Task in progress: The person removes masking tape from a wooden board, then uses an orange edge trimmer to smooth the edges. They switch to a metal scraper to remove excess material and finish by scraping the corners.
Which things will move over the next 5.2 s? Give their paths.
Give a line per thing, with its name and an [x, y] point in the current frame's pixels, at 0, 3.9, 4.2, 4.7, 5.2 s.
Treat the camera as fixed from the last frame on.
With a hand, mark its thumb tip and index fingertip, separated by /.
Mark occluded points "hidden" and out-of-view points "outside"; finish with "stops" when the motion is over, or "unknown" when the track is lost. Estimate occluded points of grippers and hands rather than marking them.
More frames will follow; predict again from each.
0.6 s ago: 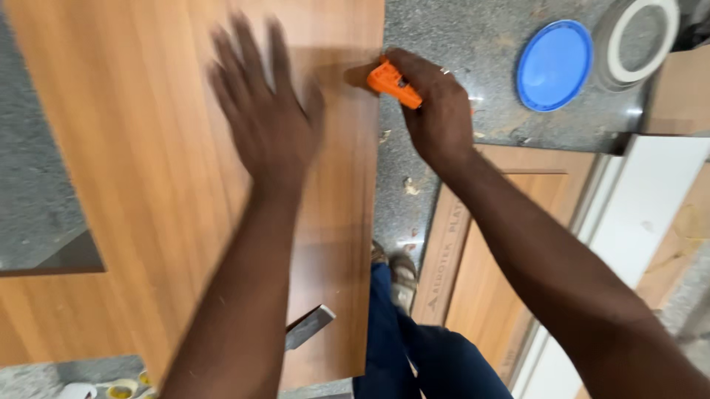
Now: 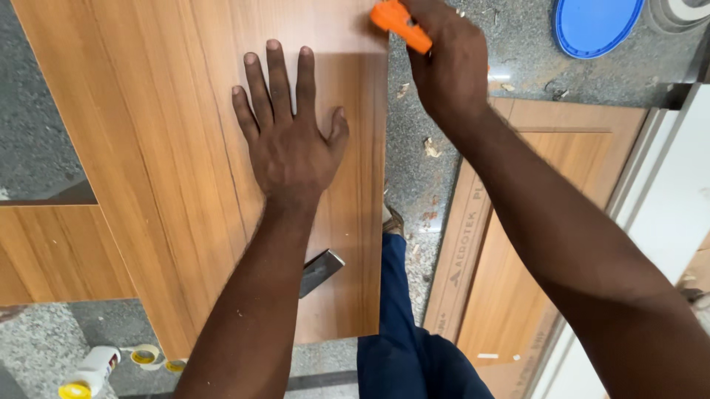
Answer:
orange edge trimmer: [404, 27] [405, 389] [402, 391] [412, 387] [408, 362]
left hand: [338, 111]/[301, 50] [378, 221]/[354, 184] [408, 226]/[383, 174] [399, 197]/[385, 158] [407, 255]/[398, 201]
right hand: [408, 29]/outside [397, 385]/[386, 366] [396, 393]/[385, 367] [408, 393]/[401, 361] [393, 360]/[395, 350]

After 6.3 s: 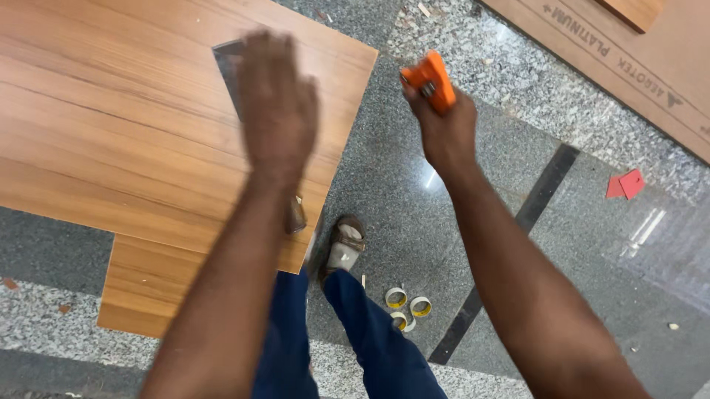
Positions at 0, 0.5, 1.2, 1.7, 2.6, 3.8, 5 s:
orange edge trimmer: [433, 81] [407, 55] [376, 97] [353, 161] [327, 232] [318, 317] [292, 313]
wide metal chisel scraper with brown wooden handle: [246, 120] [246, 120] [246, 120] [246, 120] [246, 120] [246, 120] [193, 113]
left hand: [311, 79]/[289, 36] [267, 80]/[235, 27] [268, 76]/[238, 41] [268, 91]/[249, 66] [259, 190]/[220, 146] [262, 192]/[234, 156] [229, 248]/[262, 215]
right hand: [406, 92]/[411, 88] [387, 63]/[395, 61] [372, 101]/[368, 72] [352, 165]/[347, 137] [328, 235]/[323, 209] [304, 316]/[310, 299] [277, 303]/[274, 302]

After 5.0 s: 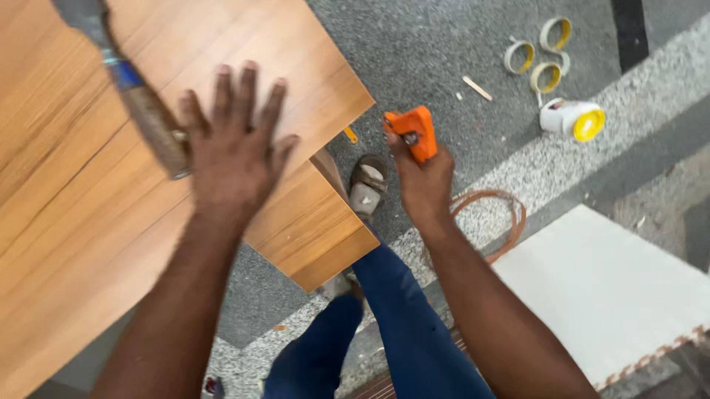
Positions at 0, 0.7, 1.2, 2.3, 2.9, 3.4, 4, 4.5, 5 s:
orange edge trimmer: [415, 132] [406, 121] [396, 132] [339, 172] [334, 177] [277, 216] [270, 219] [230, 252] [219, 263]
left hand: [296, 139]/[278, 81] [273, 155]/[261, 97] [269, 159]/[256, 102] [271, 158]/[259, 104] [269, 158]/[257, 104] [269, 154]/[261, 108] [67, 258]/[39, 213] [76, 261]/[46, 214] [81, 256]/[40, 211]
right hand: [391, 139]/[391, 145] [382, 113]/[386, 124] [375, 127]/[374, 138] [322, 167]/[326, 170] [319, 175]/[321, 177] [268, 220]/[282, 201] [255, 219]/[268, 217] [218, 258]/[225, 255] [205, 268]/[216, 261]

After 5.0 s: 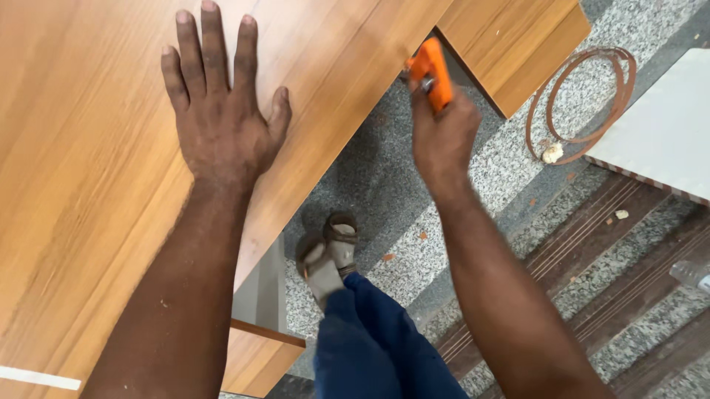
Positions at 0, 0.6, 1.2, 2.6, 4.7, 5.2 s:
orange edge trimmer: [432, 74] [492, 27] [480, 34] [355, 182] [235, 332] [208, 367]
left hand: [283, 92]/[245, 19] [283, 91]/[246, 23] [283, 92]/[245, 25] [263, 153]/[242, 124] unknown
right hand: [417, 84]/[421, 79] [464, 15]/[471, 34] [457, 27]/[465, 40] [339, 186]/[343, 195] [220, 335]/[229, 337] [195, 368]/[205, 359]

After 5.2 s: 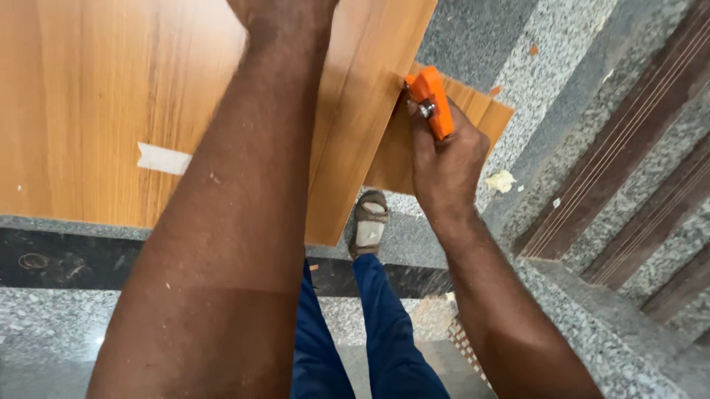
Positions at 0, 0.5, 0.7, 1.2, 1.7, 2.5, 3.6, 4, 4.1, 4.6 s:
orange edge trimmer: [432, 102] [415, 140] [403, 161] [365, 243] [350, 292] [245, 308] outside outside outside outside
right hand: [415, 106]/[421, 98] [407, 150]/[405, 136] [395, 170]/[395, 150] [362, 248]/[363, 219] [342, 293]/[338, 274] [264, 305]/[241, 299] [115, 159]/[36, 100] [118, 157]/[34, 97] [120, 155]/[36, 97] [127, 153]/[32, 103]

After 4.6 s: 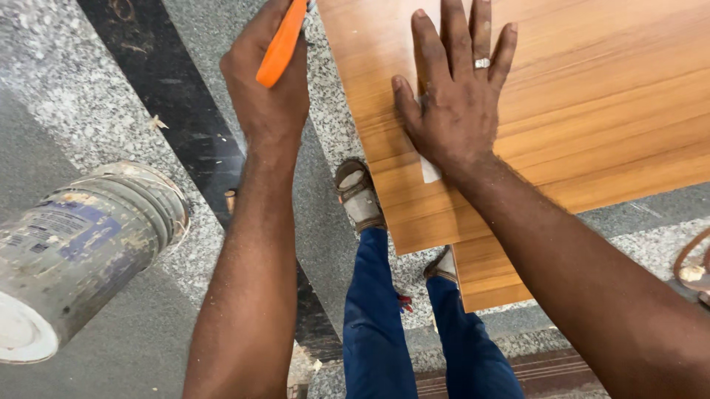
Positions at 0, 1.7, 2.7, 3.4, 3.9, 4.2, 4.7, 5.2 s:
orange edge trimmer: [284, 40] [379, 231] [388, 332] [446, 222] [477, 152] [492, 148] stops
left hand: [296, 28]/outside [373, 229]/[370, 202] [387, 329]/[378, 305] [395, 284]/[386, 257] [385, 261]/[383, 261] [349, 229]/[328, 221] [419, 256]/[402, 241] [412, 256]/[398, 250]

